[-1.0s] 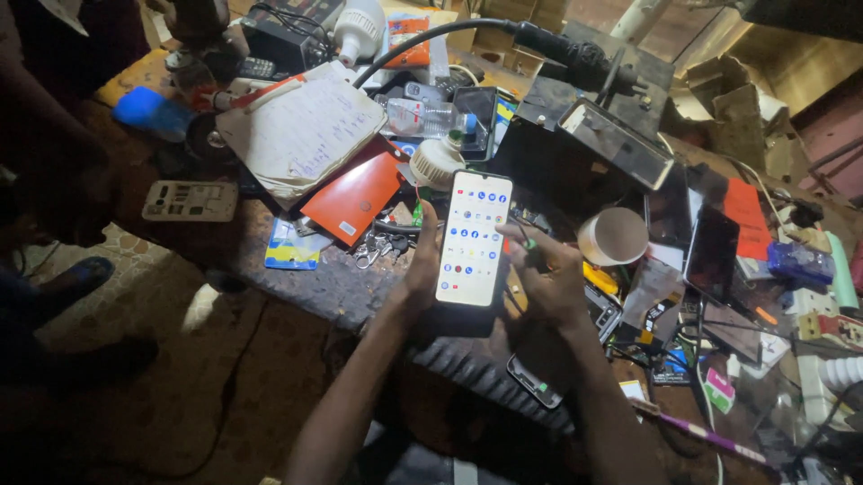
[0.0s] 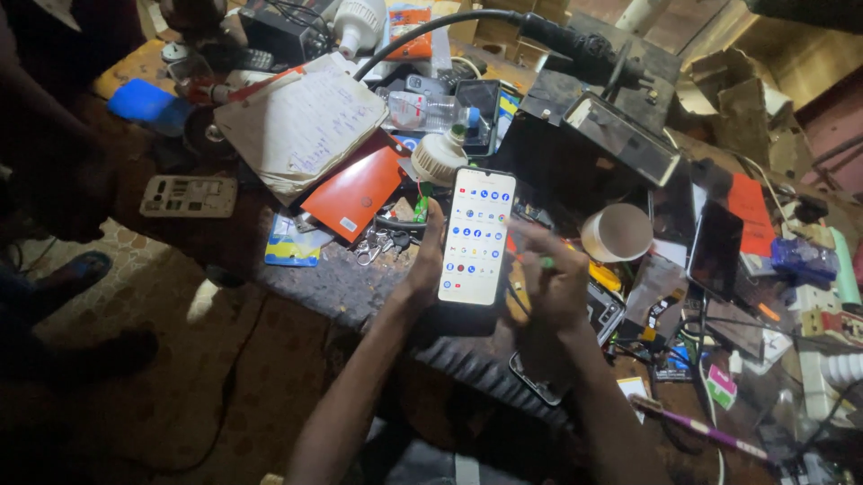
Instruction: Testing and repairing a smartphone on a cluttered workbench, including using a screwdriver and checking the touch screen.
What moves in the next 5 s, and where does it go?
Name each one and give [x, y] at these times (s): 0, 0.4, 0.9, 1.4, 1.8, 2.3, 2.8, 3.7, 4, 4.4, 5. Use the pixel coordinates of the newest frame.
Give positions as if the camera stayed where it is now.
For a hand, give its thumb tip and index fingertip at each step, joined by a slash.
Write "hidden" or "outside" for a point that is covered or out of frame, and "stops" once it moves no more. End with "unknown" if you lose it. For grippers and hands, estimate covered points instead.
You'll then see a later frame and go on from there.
black touchscreen smartphone: [476, 237] [475, 236] [477, 236] [478, 237] [483, 240] [489, 246] [495, 250] [476, 238] [474, 236] [486, 248] [477, 234]
small green screwdriver: [543, 260] [548, 261] [534, 265] [540, 266] [532, 273] [526, 274] [521, 281] [521, 280] [551, 247] [501, 278] [546, 246]
left hand: [431, 194]/[508, 213] [431, 197]/[502, 219] [434, 196]/[503, 211] [431, 205]/[503, 211] [440, 202]/[500, 214] [452, 204]/[515, 218] [460, 206]/[508, 219] [428, 202]/[500, 209] [421, 204]/[500, 214] [462, 203]/[516, 212] [441, 204]/[507, 217]
right hand: [520, 250]/[506, 226] [528, 247]/[507, 231] [509, 252]/[495, 230] [521, 251]/[501, 235] [498, 260]/[492, 220] [509, 257]/[498, 223] [512, 265]/[502, 231] [499, 263]/[490, 246] [532, 236]/[524, 237] [499, 262]/[487, 231] [516, 242]/[502, 238]

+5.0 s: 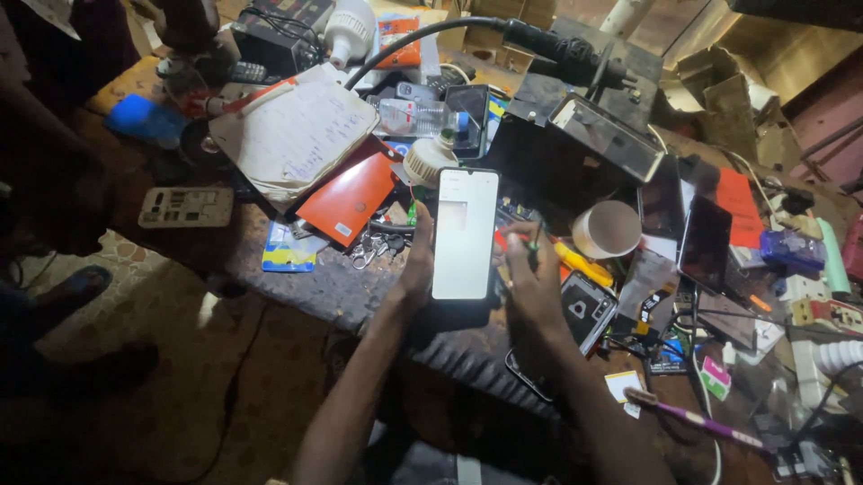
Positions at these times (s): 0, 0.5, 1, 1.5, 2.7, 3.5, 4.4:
black touchscreen smartphone: [465, 234] [474, 242] [450, 226] [467, 203] [431, 187] [413, 188] [400, 177]
small green screwdriver: [533, 244] [533, 268] [515, 244] [510, 267] [530, 240] [523, 283] [495, 302]
left hand: [429, 206]/[494, 218] [434, 211]/[506, 229] [421, 206]/[478, 213] [482, 222]/[447, 195] [447, 225]/[443, 185] [408, 197]/[440, 198] [387, 188]/[425, 190]
right hand: [503, 242]/[490, 238] [520, 247]/[506, 218] [490, 244]/[475, 260] [497, 242]/[481, 239] [526, 245]/[519, 216] [510, 287]/[500, 262] [495, 313]/[492, 301]

